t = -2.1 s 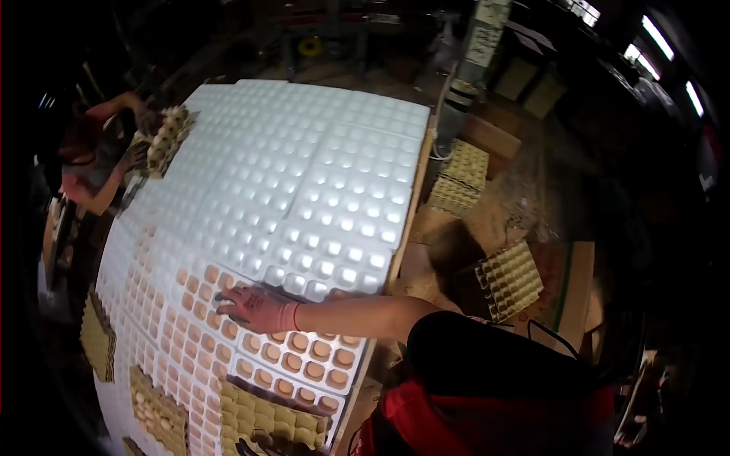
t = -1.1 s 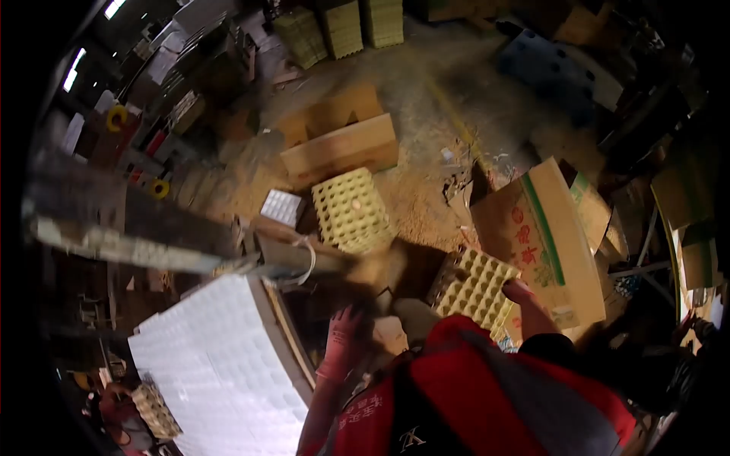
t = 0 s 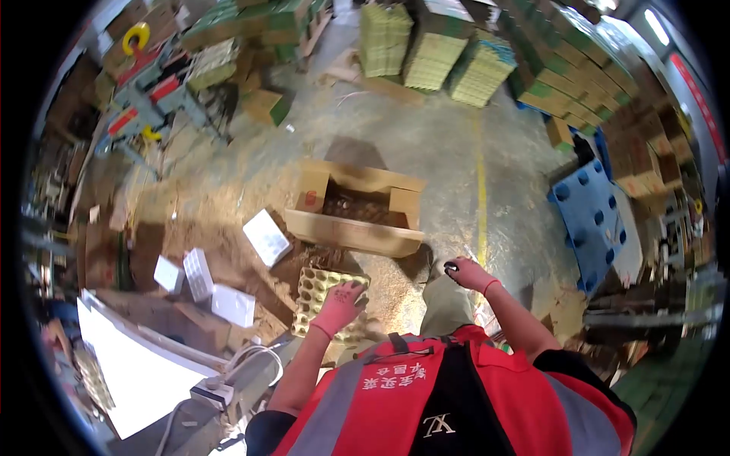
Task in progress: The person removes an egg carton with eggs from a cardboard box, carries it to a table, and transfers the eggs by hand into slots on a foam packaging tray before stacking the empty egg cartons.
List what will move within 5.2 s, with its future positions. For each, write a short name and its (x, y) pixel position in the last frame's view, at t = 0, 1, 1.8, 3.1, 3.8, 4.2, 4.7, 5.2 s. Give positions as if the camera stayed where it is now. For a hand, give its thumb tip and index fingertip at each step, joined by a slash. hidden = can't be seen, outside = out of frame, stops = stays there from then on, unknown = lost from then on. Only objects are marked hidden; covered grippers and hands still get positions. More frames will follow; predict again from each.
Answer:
green pulp egg carton: hidden (344, 216) (344, 216) (347, 219) (357, 220) (346, 206) (379, 220) (383, 222)
left hand: (366, 301)/(365, 289) (350, 220)/(347, 222) (391, 233)/(383, 229) (338, 228)/(329, 232) (323, 231)/(317, 234) (323, 219)/(319, 224) (375, 245)/(369, 248) (370, 248)/(370, 250)
right hand: (447, 271)/(447, 265) (369, 199)/(368, 197) (362, 201)/(354, 199) (332, 208)/(330, 205) (338, 201)/(335, 198) (338, 190)/(338, 180) (386, 200)/(385, 194) (379, 197)/(381, 198)

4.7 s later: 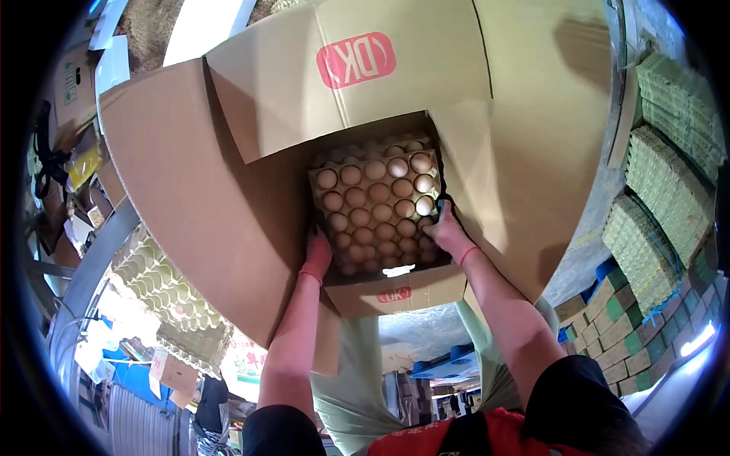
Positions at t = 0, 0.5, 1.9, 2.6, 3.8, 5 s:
green pulp egg carton: (379, 211) (382, 206) (403, 266) outside outside hidden
left hand: (324, 234)/(317, 217) (319, 210)/(322, 202) (277, 256)/(297, 231) outside outside unknown
right hand: (424, 224)/(439, 203) (430, 180)/(431, 175) (537, 256)/(524, 221) unknown

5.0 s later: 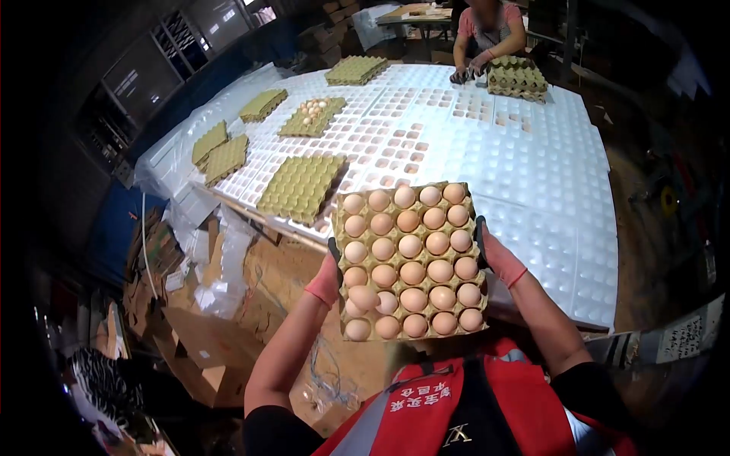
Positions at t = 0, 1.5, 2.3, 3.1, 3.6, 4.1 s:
green pulp egg carton: (411, 260) (362, 186) stops
handful of brown eggs: (388, 327) (338, 202) (441, 190) hidden hidden hidden
handful of brown eggs: hidden hidden (389, 175) (407, 166) (406, 146) (465, 189)
handful of brown eggs: hidden hidden hidden (363, 177) (362, 167) (374, 160)
left hand: (353, 232)/(373, 232) (336, 190)/(345, 189) (430, 200)/(434, 191) (361, 207)/(368, 185) (362, 173)/(365, 163) (368, 168)/(374, 155)
right hand: (477, 217)/(451, 228) (388, 215)/(390, 188) (459, 193)/(464, 186) (392, 162)/(399, 153) (399, 146)/(399, 137) (458, 195)/(466, 183)

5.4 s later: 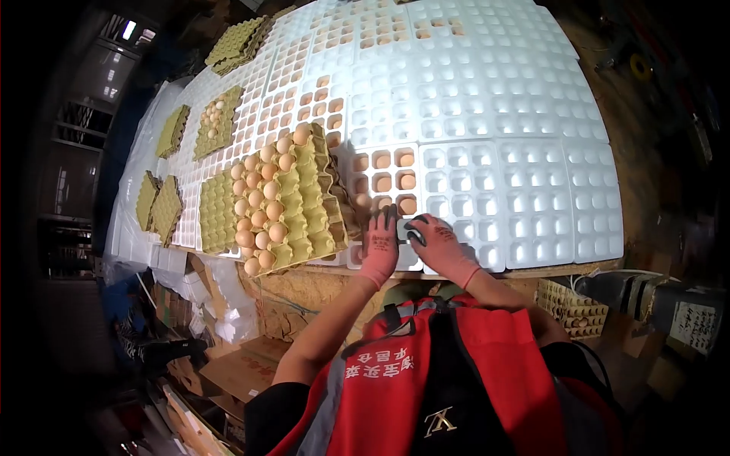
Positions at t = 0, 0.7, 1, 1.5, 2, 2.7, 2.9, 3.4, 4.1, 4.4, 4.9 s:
handful of brown eggs: (251, 264) (239, 254) (226, 268) (211, 254) (246, 233) (440, 264) (438, 235) (429, 249) hidden hidden hidden
handful of brown eggs: hidden (264, 229) (261, 231) (265, 206) (398, 235) (403, 246) hidden hidden hidden hidden hidden
handful of brown eggs: hidden hidden hidden hidden hidden hidden hidden (232, 269) (219, 262) (229, 251) (234, 216)
handful of brown eggs: hidden hidden hidden hidden hidden hidden hidden (237, 231) (229, 219) (248, 199) (233, 203)
left hand: (392, 235)/(391, 212) (265, 278)/(256, 260) (230, 268)/(226, 255) (215, 256)/(214, 234) (249, 255)/(247, 242) (430, 277)/(451, 258) (445, 254)/(453, 229) (275, 305)/(272, 290) (217, 268)/(218, 252) (231, 268)/(230, 248) (236, 239)/(238, 221)
right hand: (411, 237)/(410, 225) (363, 199)/(359, 195) (271, 245)/(262, 226) (268, 221)/(273, 202) (395, 249)/(403, 232) (470, 278)/(473, 264) (477, 276)/(481, 260) (375, 263)/(374, 248) (236, 224)/(238, 206) (257, 202)/(259, 181) (248, 210)/(252, 184)

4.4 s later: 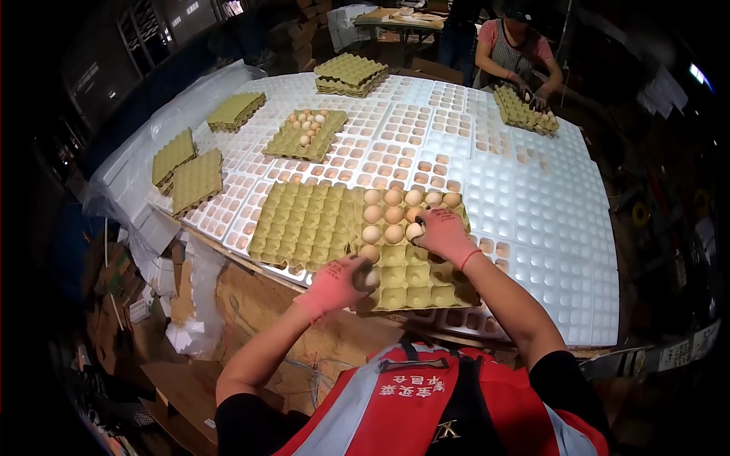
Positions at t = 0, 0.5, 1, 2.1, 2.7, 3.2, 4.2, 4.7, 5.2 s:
handful of brown eggs: (370, 271) (373, 238) (500, 269) (538, 286) hidden hidden hidden hidden hidden
handful of brown eggs: (415, 230) (415, 227) (547, 257) (552, 257) hidden hidden hidden hidden hidden
handful of brown eggs: hidden hidden hidden (475, 198) (444, 200) (479, 182) (552, 294) (560, 297) hidden
handful of brown eggs: hidden hidden hidden (458, 212) (414, 197) (431, 192) (544, 280) (554, 306) (551, 311)
left hand: (364, 290)/(369, 268) (359, 262)/(374, 246) (503, 261)/(493, 269) (535, 287)/(541, 273) (417, 226)/(423, 209) (436, 201)/(433, 189) (535, 274)/(521, 279) (544, 314)/(549, 302) (520, 332)/(531, 314)
right hand: (419, 237)/(423, 220) (419, 241)/(425, 220) (539, 262)/(543, 248) (565, 276)/(566, 268) (450, 207)/(448, 196) (481, 178)/(474, 176) (547, 300)/(554, 290) (557, 315)/(561, 301) (560, 307)/(562, 295)

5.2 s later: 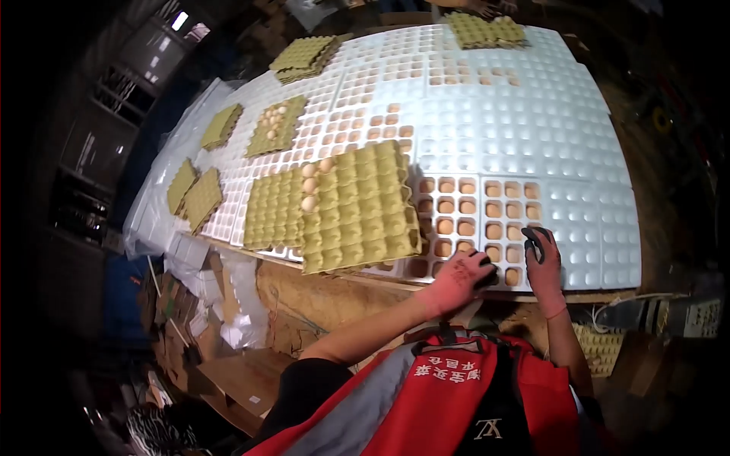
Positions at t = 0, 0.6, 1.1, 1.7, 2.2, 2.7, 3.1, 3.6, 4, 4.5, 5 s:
green pulp egg carton: (359, 207) (359, 207) (359, 207) (359, 207) (359, 207) (357, 207) (243, 188) (271, 208) stops
handful of brown eggs: (309, 195) (286, 188) (266, 186) (485, 277) (569, 238) (559, 239) hidden hidden hidden hidden hidden
handful of brown eggs: (317, 168) (312, 170) (303, 162) (556, 278) (558, 276) (558, 276) hidden hidden hidden hidden hidden
handful of brown eggs: hidden hidden hidden hidden hidden hidden (338, 251) (353, 230) (346, 228) (343, 195) (388, 153)
handful of brown eggs: hidden hidden hidden hidden hidden hidden hidden (387, 220) (389, 209) (388, 191) (444, 141)
left hand: (474, 280)/(484, 258) (290, 192)/(289, 184) (257, 178)/(273, 173) (482, 261)/(492, 265) (569, 248)/(575, 232) (295, 231)/(283, 225) (247, 240)/(241, 243) (376, 262)/(375, 237) (368, 234)/(369, 225) (350, 210)/(356, 194) (399, 178)/(394, 163)
right hand: (527, 247)/(527, 232) (320, 170)/(318, 157) (304, 170)/(303, 158) (545, 277)/(561, 268) (582, 281)/(591, 269) (437, 246)/(441, 218) (349, 216)/(345, 188) (398, 251)/(394, 229) (403, 232)/(390, 208) (398, 200)/(394, 182) (438, 142)/(441, 133)

